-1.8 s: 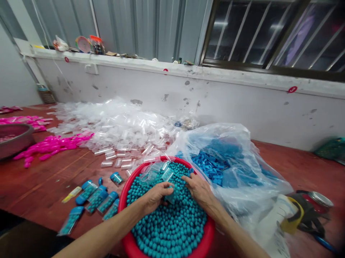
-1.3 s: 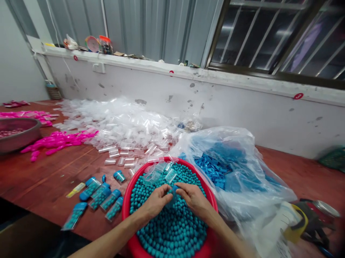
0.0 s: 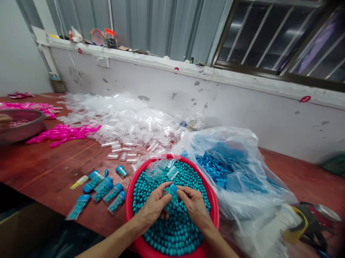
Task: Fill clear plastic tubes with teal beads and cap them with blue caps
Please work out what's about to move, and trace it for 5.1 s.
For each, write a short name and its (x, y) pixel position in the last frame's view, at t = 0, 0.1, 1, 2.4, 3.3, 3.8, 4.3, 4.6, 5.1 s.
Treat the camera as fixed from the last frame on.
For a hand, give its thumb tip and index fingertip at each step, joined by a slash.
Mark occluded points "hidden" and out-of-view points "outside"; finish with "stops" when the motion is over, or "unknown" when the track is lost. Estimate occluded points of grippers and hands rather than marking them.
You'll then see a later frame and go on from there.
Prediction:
clear tube of teal beads: (102, 190) (102, 190) (102, 190) (102, 190) (95, 183) (91, 180) (98, 186) (97, 192) (96, 199)
blue cap: (106, 172) (106, 172) (106, 172) (106, 172) (105, 172) (102, 165) (100, 176) (99, 183) (95, 189)
left hand: (174, 194)/(172, 185) (174, 193)/(173, 183) (172, 196)/(172, 182) (50, 224)/(56, 210) (97, 185)/(102, 177) (89, 175)/(92, 174) (95, 182)/(98, 171) (97, 184)/(100, 178) (96, 189)/(99, 186)
right hand: (177, 190)/(171, 189) (178, 191)/(171, 189) (172, 205)/(171, 184) (106, 186)/(107, 185) (98, 172)/(100, 174) (99, 164)/(103, 172) (93, 205)/(97, 171) (93, 204)/(92, 178) (90, 212)/(92, 192)

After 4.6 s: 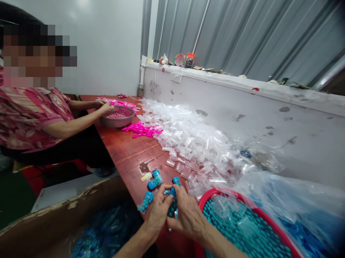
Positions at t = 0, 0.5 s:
left hand: (174, 195)/(174, 187) (173, 199)/(172, 196)
right hand: (169, 214)/(170, 186) (166, 222)/(167, 199)

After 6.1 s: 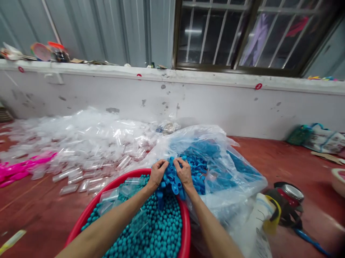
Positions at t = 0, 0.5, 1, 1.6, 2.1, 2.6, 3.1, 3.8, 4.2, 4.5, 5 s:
bunch of blue caps: (170, 179) (163, 200) (146, 202) stops
clear tube of teal beads: hidden hidden hidden hidden (101, 254) outside outside outside outside outside outside
left hand: (168, 162)/(170, 165) (158, 180)/(165, 177) (135, 229)/(141, 216) (137, 233)/(145, 228) (150, 225)/(154, 219) (128, 225)/(134, 217) (124, 231)/(127, 230) (125, 239)/(132, 221) (123, 237)/(133, 221) (126, 242)/(135, 217) (126, 237)/(134, 213)
right hand: (174, 160)/(171, 160) (172, 162)/(171, 159) (148, 226)/(149, 219) (150, 216)/(147, 216) (160, 211)/(156, 210) (159, 218)/(154, 215) (139, 232)/(137, 233) (138, 226)/(136, 217) (134, 234)/(124, 226) (133, 235)/(126, 231) (138, 229)/(132, 224)

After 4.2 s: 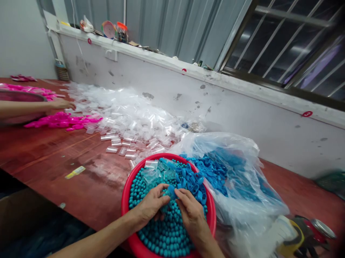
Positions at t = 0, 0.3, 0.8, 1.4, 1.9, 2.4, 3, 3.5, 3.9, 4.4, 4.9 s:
clear tube of teal beads: (165, 201) (169, 202) (169, 199) (169, 204) (168, 203) (171, 204) (162, 202) (95, 173) stops
blue cap: (171, 192) (174, 193) (175, 188) (174, 195) (172, 194) (174, 193) (162, 189) (101, 168) stops
left hand: (173, 197)/(174, 189) (173, 202)/(174, 187) (172, 198)/(173, 185) (172, 197)/(174, 188) (171, 196)/(173, 189) (172, 199)/(175, 185) (163, 193)/(167, 190) (147, 175)/(151, 172) (170, 186)/(176, 180) (189, 195)/(187, 196) (184, 183)/(182, 182)
right hand: (180, 199)/(173, 189) (179, 199)/(174, 194) (182, 196)/(177, 191) (178, 199)/(172, 196) (178, 201)/(175, 194) (161, 218)/(171, 185) (159, 217)/(166, 186) (181, 184)/(180, 182) (184, 190)/(184, 189) (193, 194)/(187, 189) (189, 205)/(186, 199)

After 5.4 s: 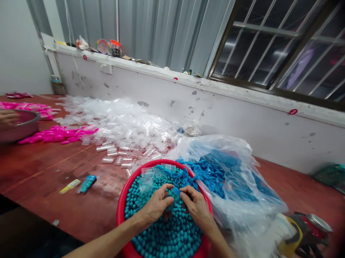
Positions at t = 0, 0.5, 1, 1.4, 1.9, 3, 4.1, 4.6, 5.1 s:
clear tube of teal beads: (170, 201) (167, 205) (170, 207) (170, 205) (165, 212) (86, 205) stops
blue cap: (176, 192) (170, 195) (173, 198) (171, 194) (164, 198) (79, 202) stops
left hand: (176, 200)/(177, 189) (173, 199)/(174, 189) (174, 203)/(176, 193) (174, 201)/(176, 188) (164, 202)/(168, 196) (161, 205)/(168, 200) (165, 200)/(166, 197) (161, 199)/(163, 200) unknown
right hand: (180, 193)/(176, 194) (177, 199)/(171, 204) (183, 196)/(180, 184) (165, 222)/(172, 187) (158, 228)/(166, 195) (169, 201)/(166, 204) (167, 206)/(167, 201) (175, 186)/(177, 186) (180, 183)/(176, 183)

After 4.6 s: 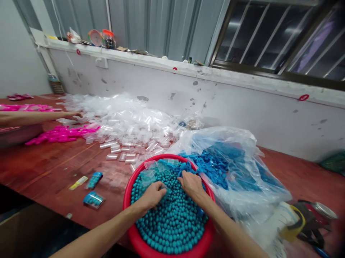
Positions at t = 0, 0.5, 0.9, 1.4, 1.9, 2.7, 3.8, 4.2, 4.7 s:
clear tube of teal beads: (164, 191) (166, 193) (169, 194) (165, 200) (165, 204) (166, 200) (166, 200) (165, 201) (167, 203)
right hand: (178, 180)/(180, 180) (183, 177)/(179, 177) (182, 200)/(179, 200) (173, 199)/(169, 200) unknown

